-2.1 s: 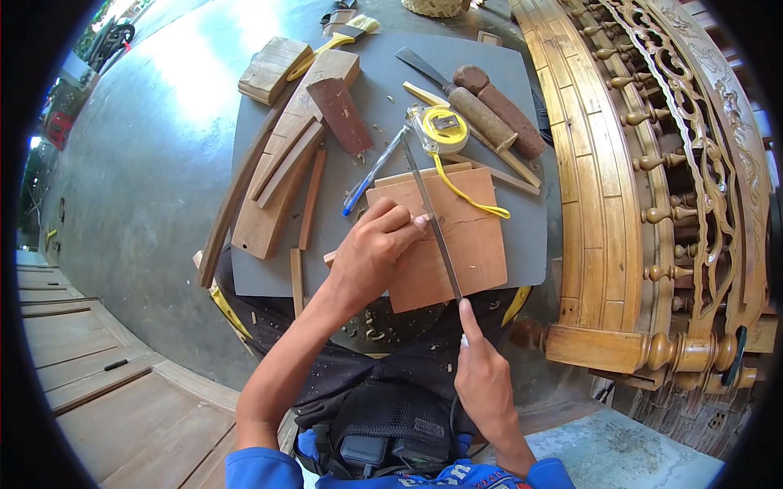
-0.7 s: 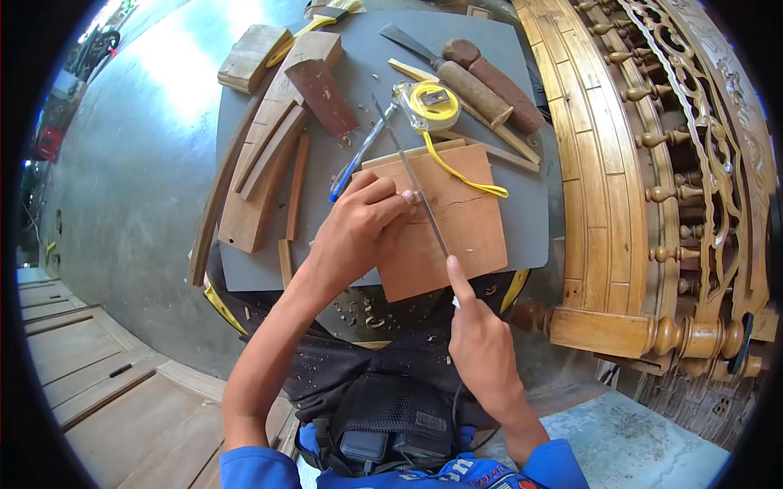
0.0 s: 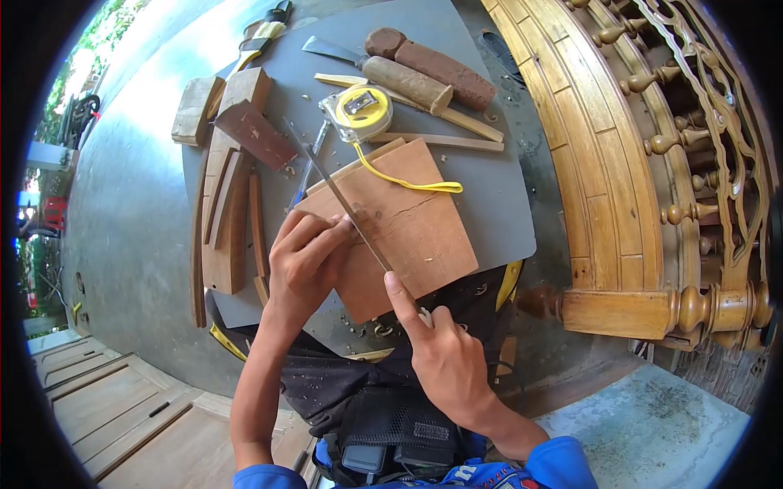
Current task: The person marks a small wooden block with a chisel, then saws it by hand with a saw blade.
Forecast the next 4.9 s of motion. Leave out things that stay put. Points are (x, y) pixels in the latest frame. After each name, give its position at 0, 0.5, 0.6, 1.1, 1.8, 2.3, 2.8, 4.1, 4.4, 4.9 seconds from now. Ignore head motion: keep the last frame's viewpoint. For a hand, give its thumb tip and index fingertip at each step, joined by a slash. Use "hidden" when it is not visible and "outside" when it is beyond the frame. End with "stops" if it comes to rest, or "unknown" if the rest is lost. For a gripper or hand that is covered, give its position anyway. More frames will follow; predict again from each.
long metal saw blade with white wrapped grip: (350, 214) (352, 216) (353, 215) (351, 215) (346, 205) (355, 220) (351, 210) (359, 221) (357, 217) (392, 251)
small thin wooden strip: hidden hidden hidden hidden hidden hidden (323, 233) (321, 227) (319, 227) (309, 249)
right hand: (420, 330)/(390, 278) (419, 327)/(394, 276) (419, 328)/(394, 277) (416, 331)/(392, 276) (403, 324)/(379, 261) (423, 341)/(396, 289) (421, 324)/(393, 278) (424, 328)/(403, 286) (411, 301)/(382, 248) (452, 364)/(426, 321)

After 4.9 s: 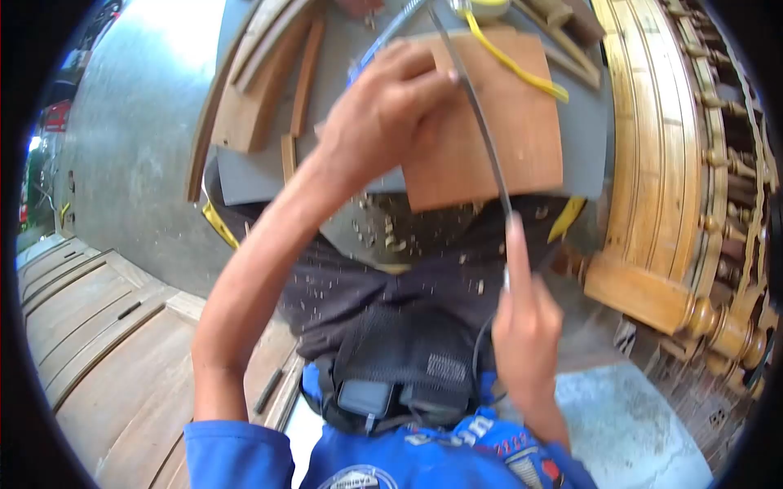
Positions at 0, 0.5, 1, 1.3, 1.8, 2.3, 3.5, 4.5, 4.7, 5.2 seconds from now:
long metal saw blade with white wrapped grip: (485, 134) (614, 182) (497, 143) (493, 141) (487, 155) (481, 138) (476, 89) outside outside (616, 110)
small thin wooden strip: (385, 101) (391, 97) (389, 102) (386, 103) (386, 118) (387, 119) (402, 144) (361, 64) (364, 67) (403, 83)
yellow tape measure with strap: (485, 6) (485, 6) (485, 6) (485, 6) (485, 6) (485, 6) (485, 6) (485, 6) (485, 6) outside
left hand: (441, 84)/(447, 78) (452, 92)/(455, 80) (447, 88)/(456, 69) (448, 91)/(454, 71) (455, 94)/(450, 87) (446, 100)/(454, 87) (446, 151)/(469, 126) (426, 26)/(415, 36) (419, 33)/(412, 39) outside
right hand: (512, 289)/(513, 223) (572, 343)/(620, 295) (520, 309)/(539, 249) (520, 312)/(538, 254) (513, 325)/(525, 267) (499, 296)/(518, 242) (492, 243)/(500, 159) (459, 106)/(467, 36) (482, 163)/(505, 78) (558, 253)/(596, 215)

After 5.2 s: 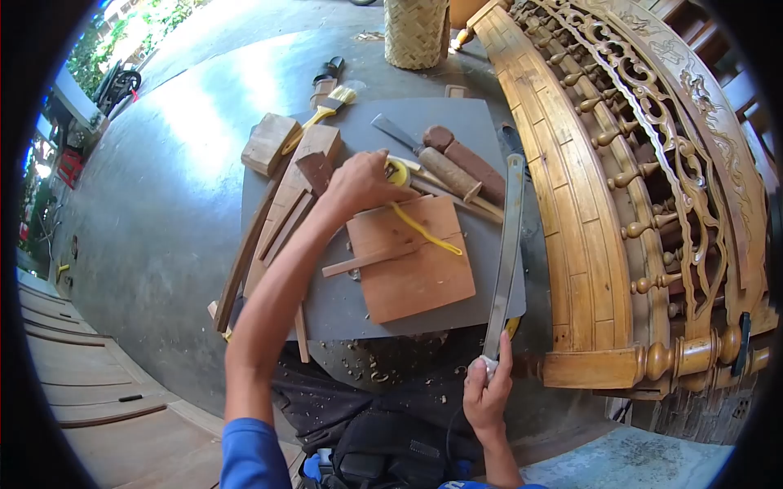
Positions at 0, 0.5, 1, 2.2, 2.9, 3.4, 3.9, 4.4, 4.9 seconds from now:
long metal saw blade with white wrapped grip: (509, 254) (540, 255) (455, 266) (404, 214) (416, 258) (424, 285) (396, 214) (437, 201) (425, 253)
small thin wooden strip: (369, 258) (369, 258) (369, 258) (369, 263) (368, 260) (368, 259) (364, 257) (384, 265) (376, 266)
yellow tape measure with strap: (394, 172) (470, 98) (467, 121) stops
left hand: (406, 194)/(381, 175) (485, 112)/(459, 99) (404, 251)/(400, 225) (402, 263)/(400, 253) (396, 255)/(395, 247) (392, 251)/(393, 247) (399, 255)/(398, 254) (411, 259)/(411, 243) (411, 263)/(409, 247)
right hand: (481, 361)/(503, 330) (502, 357)/(527, 327) (466, 364)/(478, 327) (419, 319)/(426, 276) (440, 368)/(441, 325) (444, 382)/(440, 337) (437, 325)/(431, 273) (438, 321)/(454, 280) (451, 360)/(455, 316)

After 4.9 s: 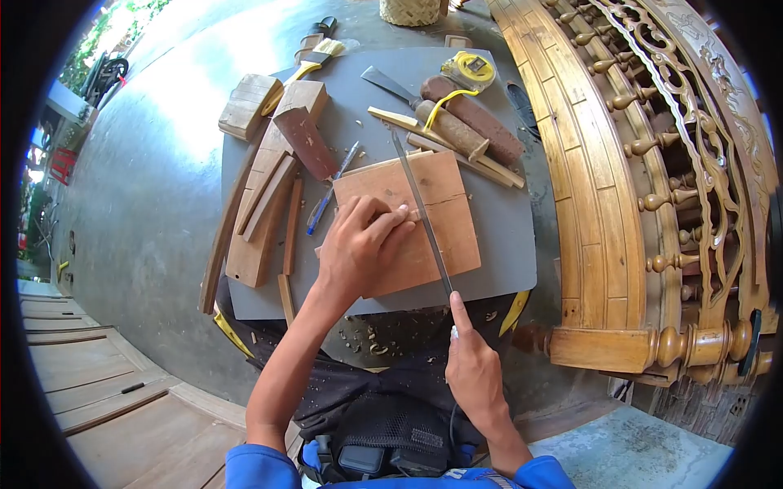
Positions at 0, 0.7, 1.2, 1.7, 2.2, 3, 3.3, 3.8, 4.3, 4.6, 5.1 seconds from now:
long metal saw blade with white wrapped grip: (425, 218) (432, 249) (415, 211) (414, 216) (421, 240) (437, 204) (398, 194) (400, 203) (413, 248) (416, 249) (402, 210)
small thin wooden strip: (369, 232) (368, 233) (368, 226) (366, 229) (359, 232) (385, 245) (347, 222) (342, 212) stops
left hand: (408, 230)/(405, 211) (406, 222)/(400, 211) (402, 218)/(397, 209) (406, 216)/(399, 209) (403, 218)/(398, 209) (429, 243)/(424, 235) (392, 217)/(385, 206) (386, 201)/(373, 198) (388, 203)/(379, 199) stops
right hand: (454, 341)/(459, 293) (453, 354)/(459, 307) (430, 295)/(429, 237) (427, 293)/(433, 237) (434, 331)/(440, 283) (447, 311)/(457, 252) (414, 286)/(426, 254) (419, 313)/(429, 305) (429, 345)/(441, 329) (434, 353)/(444, 343) (421, 294)/(428, 279)

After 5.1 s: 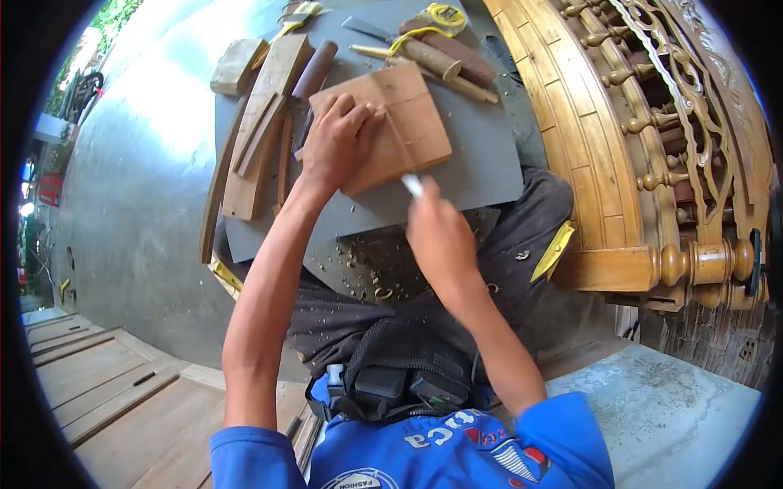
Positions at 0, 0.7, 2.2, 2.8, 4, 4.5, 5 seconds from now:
long metal saw blade with white wrapped grip: (391, 125) (456, 151) (403, 147) (405, 152) (407, 136) (402, 121) (450, 202)
small thin wooden strip: (340, 132) (345, 146) (346, 145) (344, 143) (356, 150) (356, 143) (356, 139)
left hand: (376, 119)/(370, 116) (380, 133)/(372, 130) (384, 138)/(379, 134) (382, 138)/(379, 130) (392, 143)/(390, 137) (392, 130)/(387, 128) (396, 131)/(389, 129)
right hand: (417, 202)/(422, 188) (475, 297)/(489, 272) (434, 238)/(441, 228) (432, 245)/(440, 236) (417, 209)/(426, 205) (421, 194)/(431, 195) (489, 320)/(495, 315)

